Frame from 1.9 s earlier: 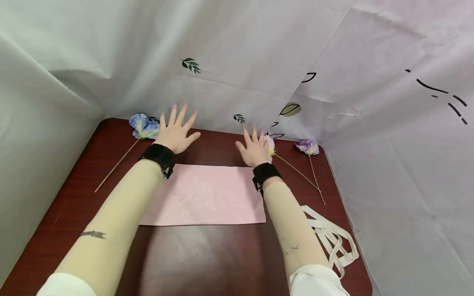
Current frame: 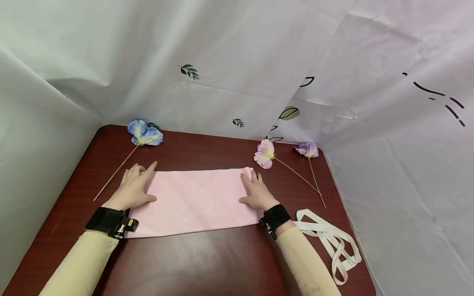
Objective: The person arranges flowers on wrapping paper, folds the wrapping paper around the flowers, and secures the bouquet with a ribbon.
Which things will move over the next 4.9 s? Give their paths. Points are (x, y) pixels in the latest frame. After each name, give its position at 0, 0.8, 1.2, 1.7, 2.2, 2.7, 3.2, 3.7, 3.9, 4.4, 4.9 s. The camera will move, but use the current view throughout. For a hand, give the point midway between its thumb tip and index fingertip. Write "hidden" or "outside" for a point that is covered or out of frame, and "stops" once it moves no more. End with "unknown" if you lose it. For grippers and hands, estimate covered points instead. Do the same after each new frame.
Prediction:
pink and light blue wrapping paper: (194, 201) (182, 193) (184, 192) (187, 190) (195, 187) (198, 209) (200, 205) (201, 201) (201, 198) (202, 192) (201, 192)
left hand: (154, 181) (137, 189) (137, 190) (148, 186) (186, 195) (216, 200) (219, 192) (209, 195) (209, 195) (210, 193) (204, 189)
right hand: (241, 188) (225, 164) (212, 194) (215, 193) (220, 193) (235, 177) (254, 177) (270, 184) (256, 181) (218, 188) (214, 184)

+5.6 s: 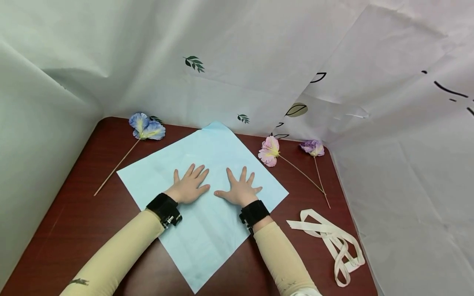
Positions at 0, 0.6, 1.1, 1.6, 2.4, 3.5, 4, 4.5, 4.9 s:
pink and light blue wrapping paper: (206, 187) (205, 188) (205, 188) (204, 188) (203, 182) (206, 176) (206, 176) (214, 173) (214, 173)
left hand: (208, 179) (168, 145) (170, 149) (169, 146) (172, 142) (204, 173) stops

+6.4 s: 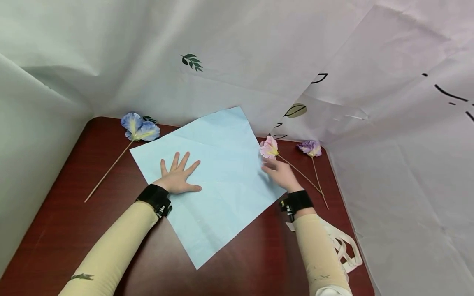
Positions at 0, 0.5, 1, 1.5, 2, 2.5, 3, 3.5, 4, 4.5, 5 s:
pink artificial flower: (278, 154) (278, 154) (278, 154) (282, 144) (245, 125) (238, 134) (234, 136) (231, 136) (228, 139) stops
right hand: (265, 163) (305, 173) (307, 176) (305, 170) (247, 165) (234, 166) (227, 161) (224, 161) (221, 164) stops

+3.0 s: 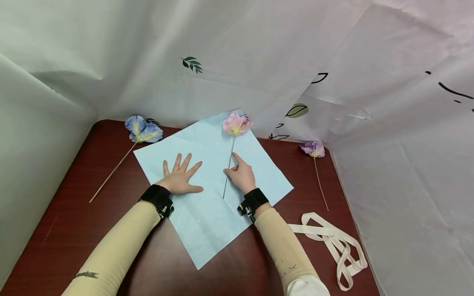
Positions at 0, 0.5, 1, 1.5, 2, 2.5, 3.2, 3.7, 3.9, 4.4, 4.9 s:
pink artificial flower: (235, 136) (232, 137) (230, 140) (230, 140) (232, 142) (227, 142) (227, 145) stops
right hand: (229, 162) (226, 161) (223, 165) (222, 164) (223, 165) (222, 168) (222, 167) (222, 167) (222, 167) (242, 174) (246, 184)

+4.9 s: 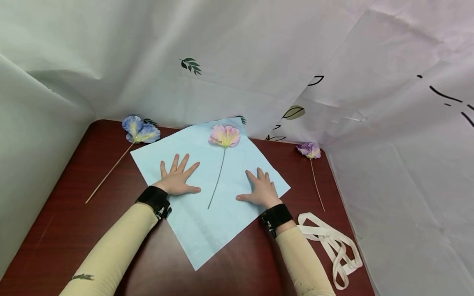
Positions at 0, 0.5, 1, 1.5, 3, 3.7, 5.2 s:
blue artificial flower: (134, 141) (134, 141) (134, 141) (134, 141) (132, 137) (191, 141) (223, 142)
left hand: (199, 176) (198, 176) (165, 156) (119, 159) (112, 165) (177, 172) (216, 168)

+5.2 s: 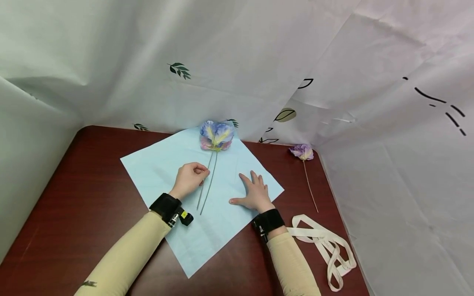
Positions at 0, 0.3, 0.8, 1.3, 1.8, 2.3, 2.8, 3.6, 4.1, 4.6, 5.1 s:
left hand: (208, 172) (208, 175) (207, 172) (213, 174) (213, 175) (213, 172) (214, 174) (214, 175) (202, 164) (184, 165) (180, 172)

